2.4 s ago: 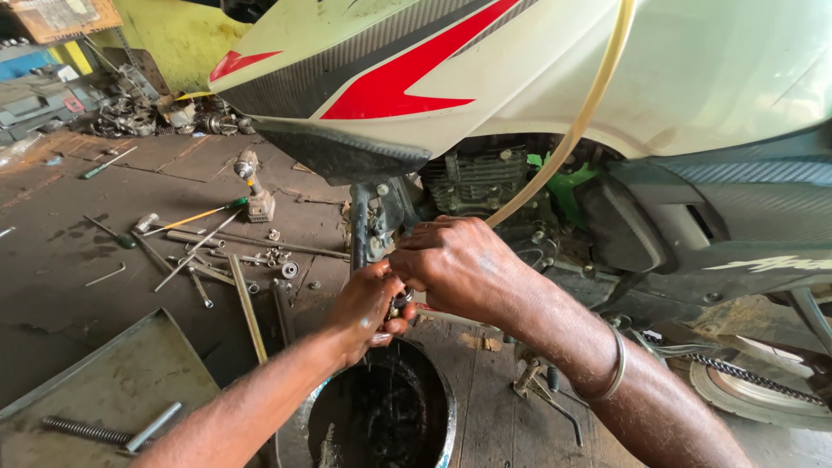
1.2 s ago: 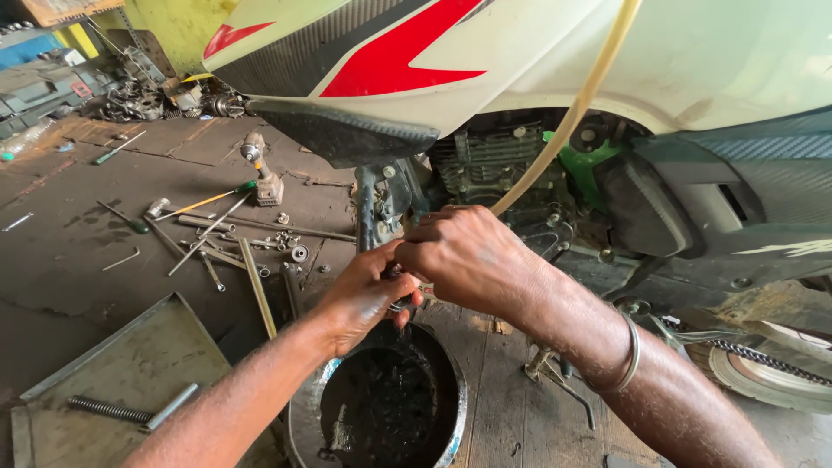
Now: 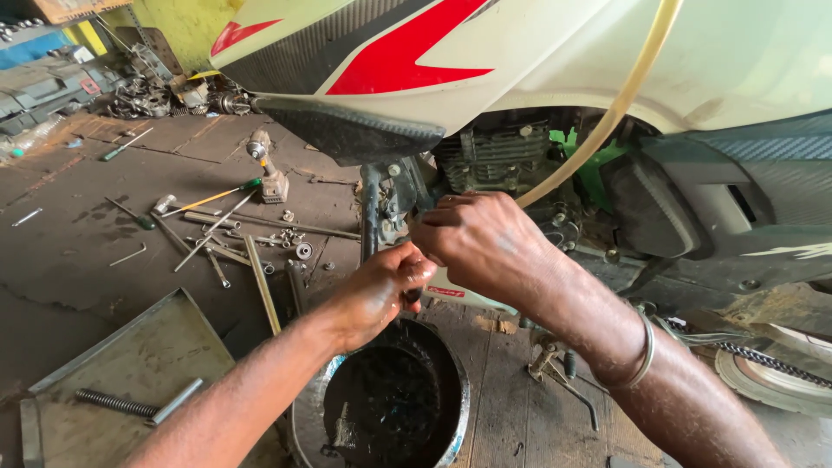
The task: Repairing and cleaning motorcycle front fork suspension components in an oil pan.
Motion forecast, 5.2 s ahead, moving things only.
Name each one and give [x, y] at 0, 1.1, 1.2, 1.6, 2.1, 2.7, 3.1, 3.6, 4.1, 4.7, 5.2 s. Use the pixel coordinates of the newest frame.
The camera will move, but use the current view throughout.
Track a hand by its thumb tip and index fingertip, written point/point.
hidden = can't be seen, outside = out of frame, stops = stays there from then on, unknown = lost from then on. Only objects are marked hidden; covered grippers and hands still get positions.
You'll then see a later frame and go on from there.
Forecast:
yellow translucent hose: [616, 112] [587, 143] [575, 151] [503, 184] [540, 160] [586, 139] [572, 137] [570, 126] [552, 135] [558, 134] [539, 131]
black round rubber cap: [412, 295] hidden hidden hidden [77, 426] stops
small metal sleeve: hidden hidden hidden hidden hidden hidden hidden [391, 423] [390, 397] [403, 303] [410, 294]
left hand: [431, 264]/[435, 265] [400, 287]/[402, 290] [390, 293]/[396, 296] [405, 416]/[405, 414] [251, 449]/[252, 440] [408, 411]/[398, 382] [381, 440]/[388, 422] [384, 429]/[395, 414] [399, 374]/[406, 370] [417, 278]/[426, 272] [412, 250]/[422, 258]
right hand: [447, 233]/[441, 240] [426, 250]/[428, 242] [423, 247]/[423, 241] [419, 250]/[415, 248] [418, 245]/[414, 248] [433, 233]/[423, 228] [423, 235]/[414, 231] [426, 238]/[412, 232] [421, 253]/[421, 251] [415, 279]/[410, 264] [414, 278]/[388, 263]

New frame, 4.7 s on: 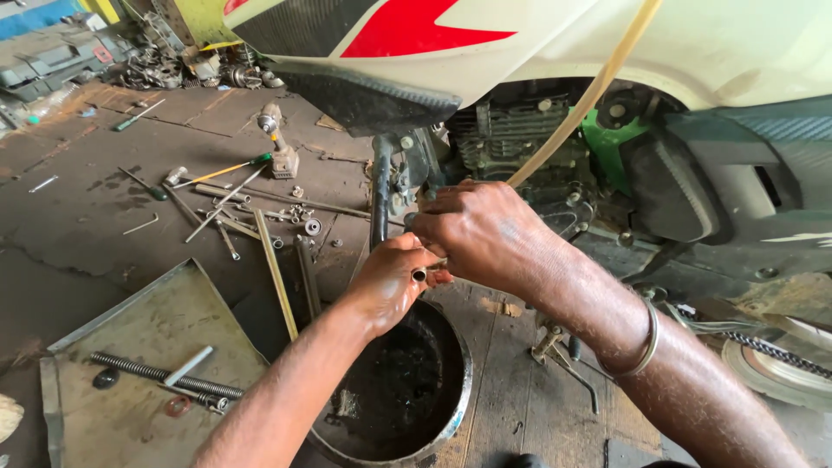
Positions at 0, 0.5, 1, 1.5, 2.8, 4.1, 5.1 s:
yellow translucent hose: [591, 97] [571, 95] [569, 96] [590, 98] [591, 104] [612, 118] hidden
small metal sleeve: [419, 274] [429, 264] [429, 261] [429, 259] [433, 254] [392, 260] [165, 445]
left hand: [434, 249]/[443, 244] [429, 221]/[439, 229] [436, 222]/[453, 216] [435, 240]/[450, 224] [430, 238]/[441, 227] [432, 275]/[447, 246] [207, 407]/[208, 406]
right hand: [433, 249]/[429, 233] [433, 247]/[407, 231] [448, 241]/[426, 239] [440, 243]/[441, 238] [451, 227]/[451, 232] [441, 195]/[443, 189] [444, 188]/[427, 182]

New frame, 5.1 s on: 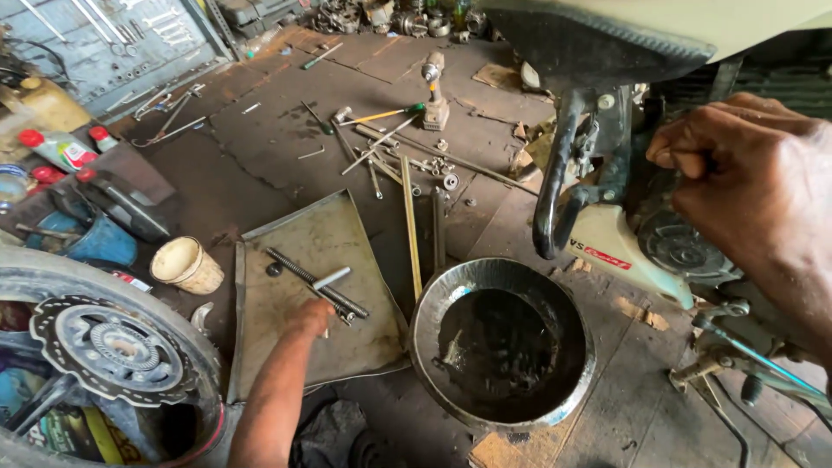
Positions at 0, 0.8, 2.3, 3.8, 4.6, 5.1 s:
small metal sleeve: [324, 331] [369, 307] [369, 307] [369, 307] hidden hidden
left hand: [346, 311]/[346, 310] [521, 349]/[527, 321] [488, 379]/[483, 382] [480, 391]/[481, 383] [625, 196]/[637, 203] [649, 226]/[629, 236]
right hand: [686, 154]/[668, 142] [701, 171]/[694, 165] [696, 168]/[696, 167] [691, 169]/[670, 152] [696, 181]/[680, 183] [680, 192]/[692, 187]

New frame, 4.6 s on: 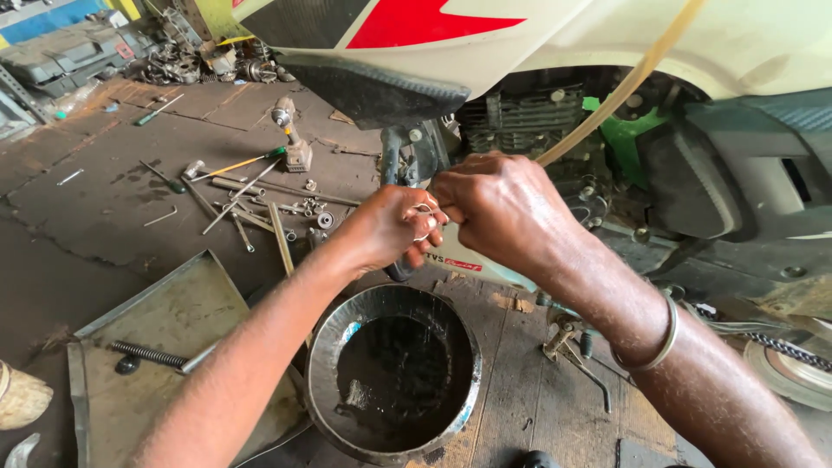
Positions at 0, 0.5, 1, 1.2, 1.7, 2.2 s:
yellow translucent hose: [629, 86] [612, 89] [603, 86] [620, 88] [645, 64] [656, 26]
thin wire retaining ring: [422, 218] [425, 225] [419, 217] [430, 228] [427, 240] [427, 244]
left hand: [431, 219]/[443, 222] [450, 240]/[440, 251] [446, 222]/[432, 230] [442, 205]/[438, 232] [436, 230]/[428, 247] [431, 246]/[434, 253]
right hand: [460, 201]/[449, 205] [450, 211]/[454, 207] [460, 216]/[444, 210] [455, 213]/[444, 200] [441, 199]/[441, 189] [445, 201]/[438, 183]

